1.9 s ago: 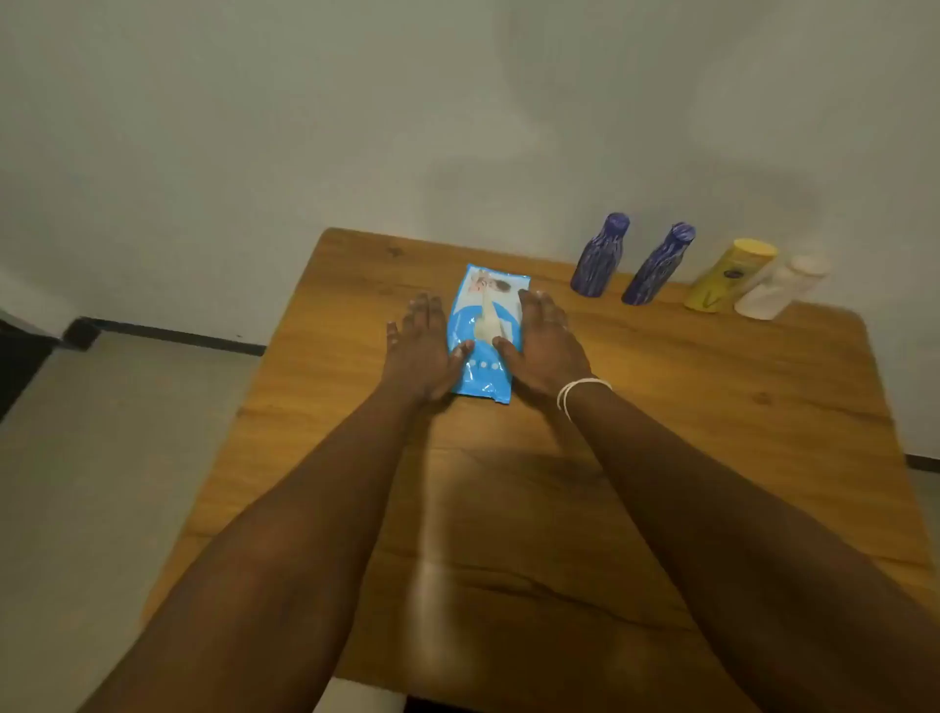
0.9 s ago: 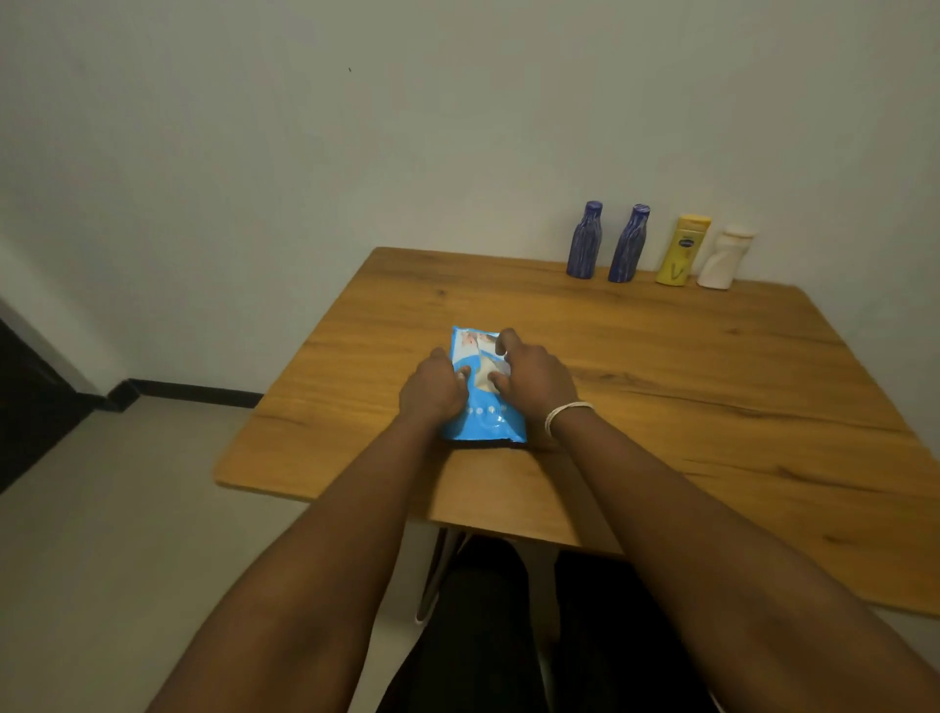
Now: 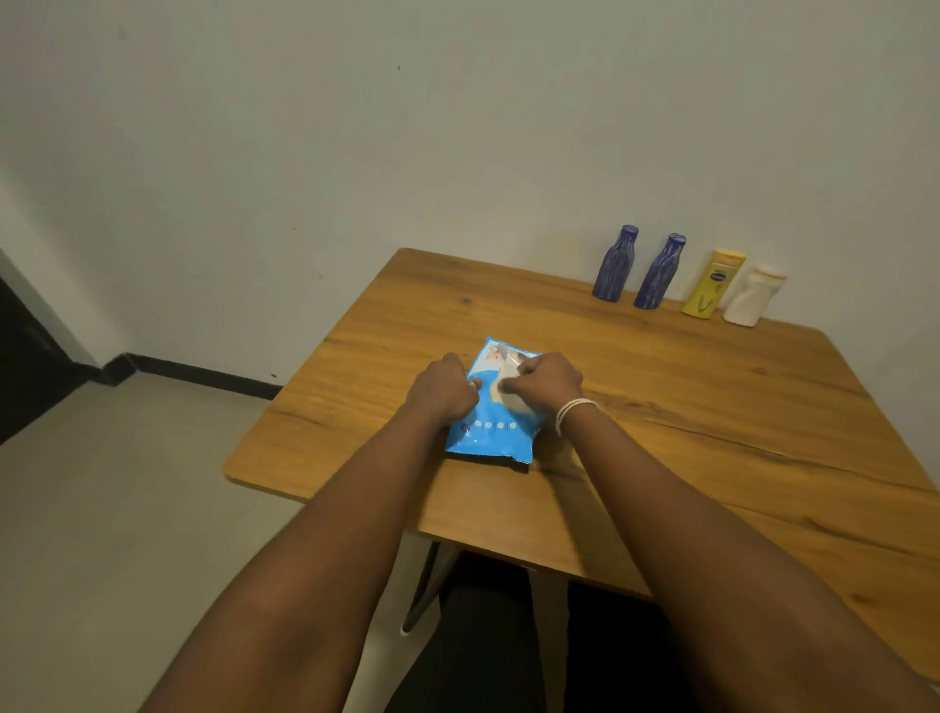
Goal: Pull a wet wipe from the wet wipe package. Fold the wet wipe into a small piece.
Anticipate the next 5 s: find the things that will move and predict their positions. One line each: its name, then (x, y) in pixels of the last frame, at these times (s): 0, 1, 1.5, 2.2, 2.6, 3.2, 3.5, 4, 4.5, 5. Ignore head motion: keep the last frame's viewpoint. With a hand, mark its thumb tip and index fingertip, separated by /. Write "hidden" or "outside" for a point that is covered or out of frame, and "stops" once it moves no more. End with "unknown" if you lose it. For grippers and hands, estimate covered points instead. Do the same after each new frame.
white wet wipe: (508, 391) (558, 348) (628, 388) (644, 388) (645, 381) (674, 392) (673, 359) (679, 358) (664, 362) (664, 347)
left hand: (475, 379)/(454, 374) (529, 327)/(558, 325) (559, 376)/(589, 370) (622, 391)/(619, 364) (620, 380)/(608, 371) (653, 382)/(647, 385) (656, 360)/(665, 342) (644, 345)/(664, 340) (655, 351)/(656, 328) (634, 240)/(612, 219)
right hand: (498, 385)/(511, 382) (608, 356)/(591, 354) (647, 384)/(669, 360) (663, 391)/(671, 367) (667, 365)/(669, 360) (689, 340)/(681, 347) (687, 365)/(669, 339) (699, 347)/(692, 347) (663, 359)/(659, 345) (664, 343)/(677, 334)

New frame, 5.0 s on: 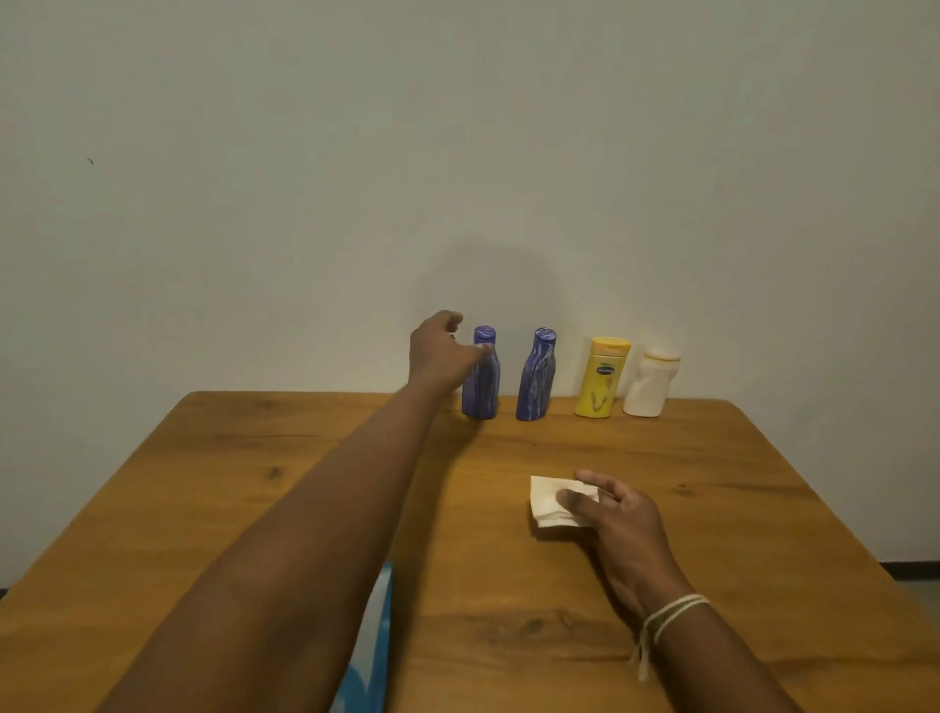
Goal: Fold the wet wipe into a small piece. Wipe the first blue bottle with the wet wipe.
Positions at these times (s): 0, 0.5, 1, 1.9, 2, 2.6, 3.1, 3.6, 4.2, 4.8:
white wet wipe: (560, 501) (591, 418) (631, 484) outside (743, 701) (817, 564) (670, 626) (591, 587) outside outside
blue plastic bottle: (482, 376) (503, 403) (559, 608) (596, 564) (626, 610) (654, 554) (634, 602) (600, 541) (533, 570) (554, 552)
left hand: (491, 347)/(460, 320) (537, 373)/(522, 350) (642, 499)/(660, 466) (563, 392)/(565, 378) (638, 441)/(627, 415) (680, 392)/(669, 406) (615, 435)/(620, 383) (567, 413)/(570, 393) (471, 389)/(494, 391) (494, 356)/(515, 338)
right hand: (558, 498)/(573, 474) (602, 416)/(599, 404) (704, 524)/(619, 465) outside/(681, 707) outside/(704, 620) outside/(745, 432) outside/(687, 617) (582, 650)/(609, 574) outside outside

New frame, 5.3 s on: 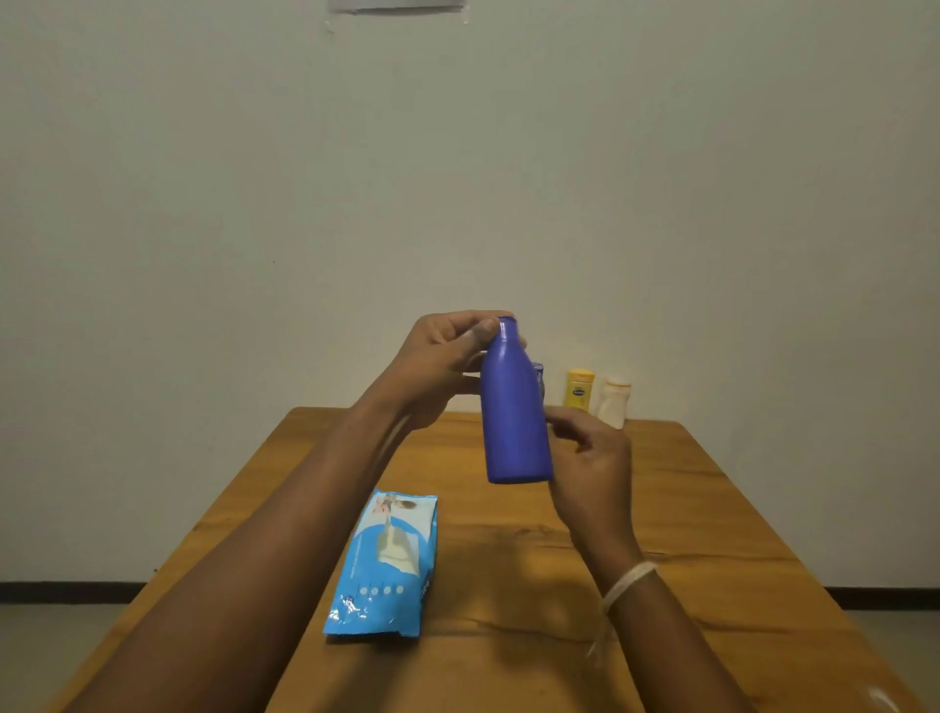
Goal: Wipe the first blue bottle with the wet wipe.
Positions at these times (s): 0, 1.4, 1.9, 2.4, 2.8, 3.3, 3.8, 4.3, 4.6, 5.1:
white wet wipe: hidden (539, 345) (510, 321) (490, 356) (507, 376) (542, 395) (582, 385) (552, 379) (556, 402) (546, 413)
blue plastic bottle: (514, 404) (517, 412) (498, 395) (502, 393) (483, 370) (490, 347) (534, 343) (525, 358) (531, 386) (532, 402)
left hand: (495, 320)/(514, 324) (522, 313)/(550, 312) (487, 291)/(552, 304) (492, 284)/(550, 326) (449, 274)/(500, 312) (420, 275)/(464, 294) (490, 296)/(498, 307) (553, 340)/(531, 369) (509, 345)/(494, 381) (519, 352)/(493, 395)
right hand: (528, 415)/(529, 405) (550, 335)/(539, 340) (522, 311)/(517, 299) (502, 341)/(504, 329) (512, 360)/(491, 364) (554, 397)/(561, 381) (569, 408)/(594, 389) (542, 395)/(544, 383) (550, 425)/(552, 410) (555, 428)/(554, 406)

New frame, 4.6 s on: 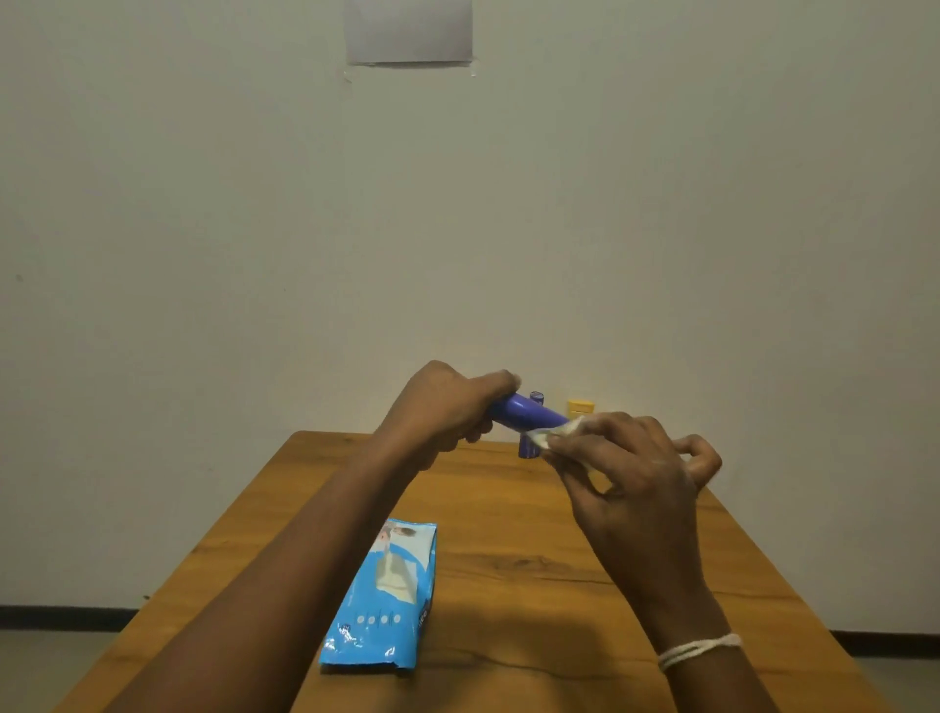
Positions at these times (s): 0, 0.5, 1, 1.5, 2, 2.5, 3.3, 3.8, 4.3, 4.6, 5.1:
white wet wipe: (555, 432) (546, 442) (629, 450) (596, 486) (543, 448) (550, 447) (529, 452) (573, 462) (525, 502) (493, 492) (497, 502)
blue plastic bottle: (532, 416) (531, 432) (541, 427) (523, 452) (553, 519) (554, 491) (529, 493) (525, 495) (499, 473) (483, 458) (473, 453)
left hand: (511, 376)/(496, 410) (521, 383)/(495, 424) (503, 379)/(500, 416) (494, 385)/(471, 423) (552, 412)/(536, 448) (553, 482)/(544, 457) (523, 453)/(516, 441) (514, 402)/(509, 425) (504, 391)/(490, 420) (485, 385)/(474, 411) (481, 414)/(470, 418)
right hand: (550, 454)/(552, 439) (554, 457)/(554, 435) (645, 448)/(624, 421) (616, 480)/(600, 449) (543, 436)/(535, 427) (561, 430)/(554, 415) (540, 450)/(528, 423) (586, 448)/(562, 430) (528, 489)/(523, 466) (501, 510)/(497, 483) (499, 500)/(497, 489)

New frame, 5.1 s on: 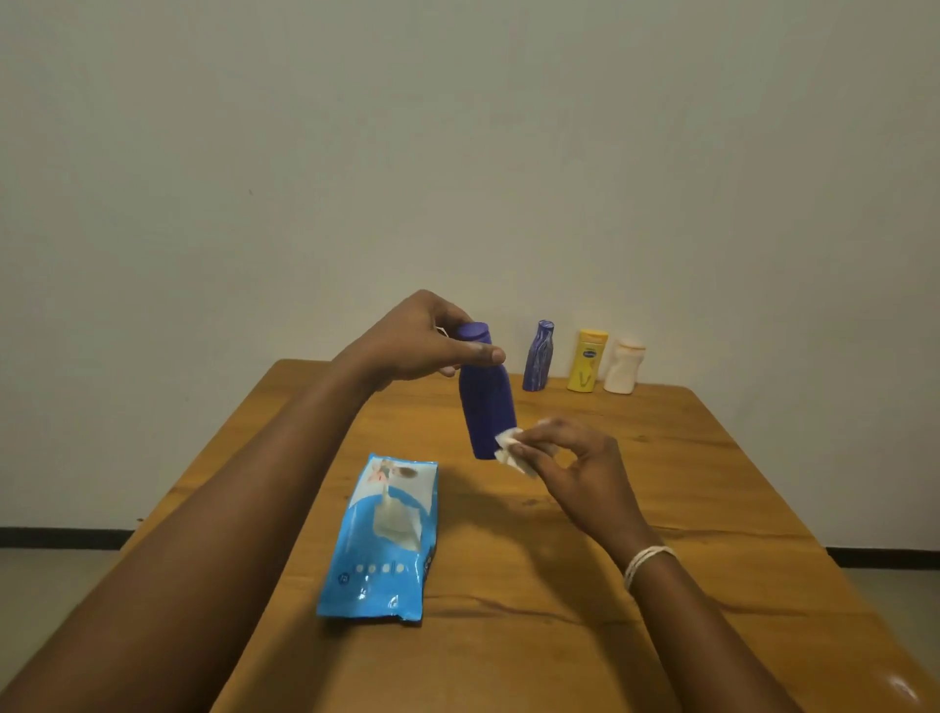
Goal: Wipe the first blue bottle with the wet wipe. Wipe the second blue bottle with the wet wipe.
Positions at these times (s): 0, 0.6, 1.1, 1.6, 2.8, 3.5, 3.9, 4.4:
white wet wipe: (514, 450) (544, 422) (553, 430) (556, 433) (593, 372) (661, 388) (690, 410) (658, 427)
blue plastic bottle: (486, 394) (495, 352) (496, 352) (496, 352) (514, 373) stops
blue plastic bottle: (539, 357) (539, 357) (539, 357) (539, 357) (597, 417) (663, 485) (735, 516) (739, 465)
left hand: (499, 350)/(485, 353) (511, 336)/(495, 332) (514, 337)/(494, 321) (516, 330)/(491, 316) (600, 394)/(604, 343) (641, 367)/(649, 290) (716, 361)/(710, 367) (698, 369)/(687, 388)
right hand: (517, 448)/(514, 435) (547, 416)/(542, 412) (557, 423)/(552, 420) (559, 427)/(555, 423) (600, 367)/(584, 357) (682, 393)/(664, 371) (707, 409)/(707, 386) (663, 419)/(669, 409)

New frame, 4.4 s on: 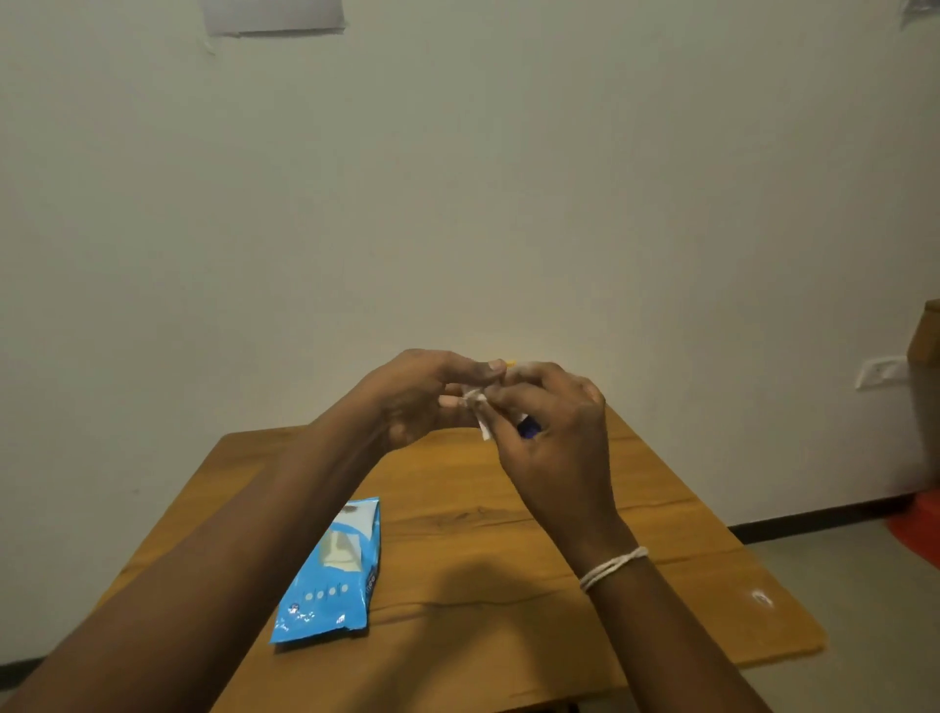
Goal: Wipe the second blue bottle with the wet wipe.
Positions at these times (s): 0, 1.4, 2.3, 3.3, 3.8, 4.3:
white wet wipe: (480, 410) (478, 366) (483, 346) (438, 410) (434, 437) (429, 418)
blue plastic bottle: (526, 423) (466, 385) (478, 382) (422, 413) (411, 391) (408, 410)
left hand: (503, 367)/(506, 383) (444, 299)/(454, 300) (465, 311)/(485, 292) (420, 273)/(443, 250) (374, 268)/(382, 272) (378, 266)/(393, 260)
right hand: (482, 404)/(485, 397) (484, 362)/(478, 354) (492, 339)/(490, 333) (449, 405)/(448, 382) (448, 443)/(447, 409) (429, 407)/(427, 397)

